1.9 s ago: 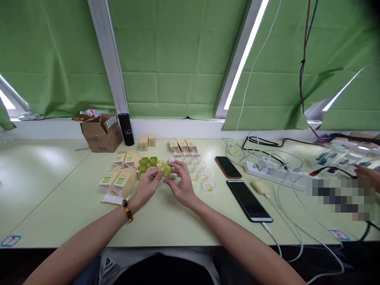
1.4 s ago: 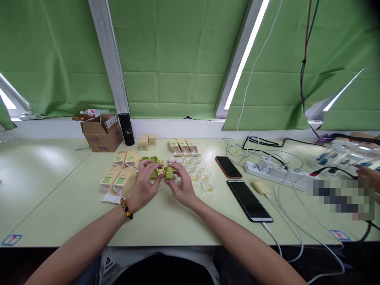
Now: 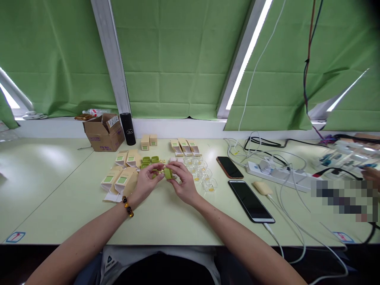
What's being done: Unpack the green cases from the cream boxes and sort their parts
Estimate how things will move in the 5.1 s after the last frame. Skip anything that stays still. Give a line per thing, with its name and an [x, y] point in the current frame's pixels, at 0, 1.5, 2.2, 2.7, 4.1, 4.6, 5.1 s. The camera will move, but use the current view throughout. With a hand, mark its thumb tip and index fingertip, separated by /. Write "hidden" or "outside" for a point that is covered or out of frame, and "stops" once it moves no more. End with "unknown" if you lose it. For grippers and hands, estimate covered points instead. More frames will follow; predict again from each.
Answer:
green case shell: [168, 173] [168, 178] [168, 174] [159, 167] [155, 180] stops
left hand: [165, 173]/[164, 167] [167, 180]/[173, 170] [165, 177]/[168, 168] [160, 170]/[159, 161] [155, 183]/[154, 188] [154, 185]/[155, 190] [154, 187]/[154, 191]
right hand: [170, 177]/[165, 166] [174, 175]/[167, 175] [174, 175]/[169, 177] [173, 177]/[169, 179] [168, 175]/[165, 177] [168, 175]/[166, 177] [184, 161]/[181, 162]

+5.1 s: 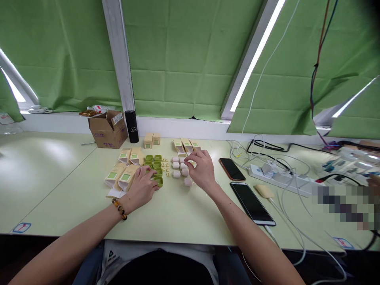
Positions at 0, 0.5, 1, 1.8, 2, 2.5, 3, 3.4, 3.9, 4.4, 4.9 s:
left hand: [157, 185]/[157, 190] [156, 184]/[156, 186] [155, 183]/[156, 185] [157, 185]/[156, 185] [158, 184]/[157, 185] [156, 184]/[156, 185] [145, 165]/[147, 168] [138, 146]/[144, 148] [154, 145]/[154, 136] [159, 144]/[158, 135] [162, 146]/[161, 140]
right hand: [188, 160]/[184, 161] [189, 186]/[187, 178] [189, 180]/[186, 175] [179, 186]/[178, 171] [178, 186]/[178, 171] [180, 184]/[179, 169] [185, 179]/[183, 182] [175, 201]/[165, 195] [169, 202]/[165, 198] stops

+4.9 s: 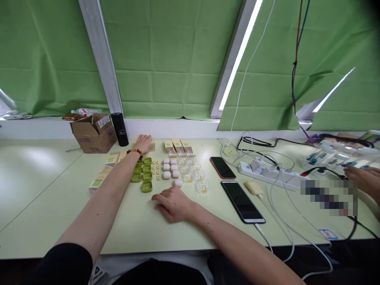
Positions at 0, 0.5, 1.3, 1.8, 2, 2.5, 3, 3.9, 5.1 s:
cream box with green label: [151, 146] [153, 150] [157, 176] [157, 179] [153, 176] [152, 175] [156, 178] [157, 176] [152, 177]
left hand: [153, 148]/[151, 142] [153, 145]/[147, 140] [149, 176]/[150, 172] [162, 184]/[155, 167] [155, 177]/[155, 166] [152, 180]/[150, 166] [154, 184]/[158, 172] [151, 181]/[155, 168] [149, 183]/[163, 173]
right hand: [158, 207]/[154, 202] [168, 180]/[165, 170] [159, 186]/[166, 165] [160, 184]/[161, 171] [159, 186]/[164, 170] [167, 179]/[169, 167] [161, 185]/[163, 168] [180, 167]/[177, 158] [164, 176]/[162, 176]

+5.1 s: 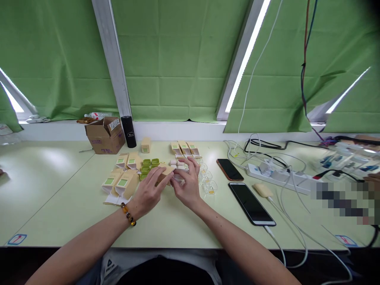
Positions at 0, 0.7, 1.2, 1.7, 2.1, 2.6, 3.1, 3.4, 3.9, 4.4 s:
cream box with green label: [164, 174] [150, 163] [149, 159] [154, 167] [166, 170] [170, 165] stops
green case shell: hidden [175, 168] [169, 187] stops
clear plastic lid: hidden [171, 172] [169, 191] stops
left hand: [158, 182]/[172, 172] [146, 168]/[152, 152] [150, 166]/[143, 150] [148, 163]/[154, 155] [155, 169]/[161, 160] [163, 177]/[161, 162] [163, 177]/[161, 163] [163, 177]/[160, 164] [161, 185]/[159, 164] [159, 177]/[162, 165]
right hand: [173, 176]/[171, 175] [180, 165]/[182, 168] [175, 183]/[171, 184] [170, 176]/[169, 177] [170, 173]/[165, 174] [173, 167]/[170, 168] [170, 170]/[170, 168] [168, 173]/[170, 168] [172, 169]/[170, 168] [174, 168]/[172, 166]

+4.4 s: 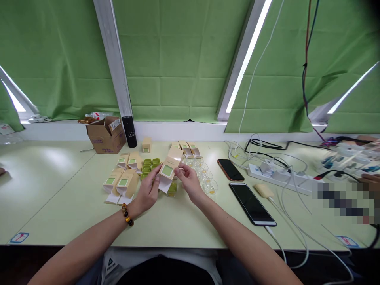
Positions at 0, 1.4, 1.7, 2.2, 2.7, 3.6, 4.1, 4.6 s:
cream box with green label: [170, 167] [170, 169] [156, 157] [157, 164] [160, 136] [167, 149] stops
left hand: [160, 177]/[163, 165] [166, 176]/[164, 172] [155, 168]/[150, 164] [148, 169]/[147, 169] [158, 139]/[155, 140] [168, 147]/[165, 148] [167, 162]/[170, 157] [171, 195]/[175, 183]
right hand: [175, 168]/[173, 166] [174, 170]/[174, 170] [174, 172]/[176, 164] [162, 201]/[167, 206] [159, 206]/[165, 209] [157, 208]/[166, 212] [189, 170]/[186, 176] [188, 162]/[185, 164]

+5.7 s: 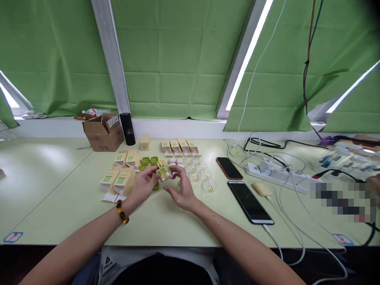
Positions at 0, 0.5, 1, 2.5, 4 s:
green case shell: [163, 172] [164, 172] [166, 179] [158, 172] [151, 168]
clear plastic lid: [166, 174] [164, 178] [161, 178] [170, 178] [197, 185]
pale pink inner case: hidden hidden [162, 178] [163, 172] [157, 169]
left hand: [161, 173]/[162, 167] [163, 179]/[161, 167] [163, 183]/[159, 176] [156, 168]/[153, 171] [150, 164]/[147, 168]
right hand: [164, 186]/[170, 168] [166, 182]/[169, 168] [165, 185]/[169, 172] [167, 181]/[170, 165] [206, 188]/[201, 188]

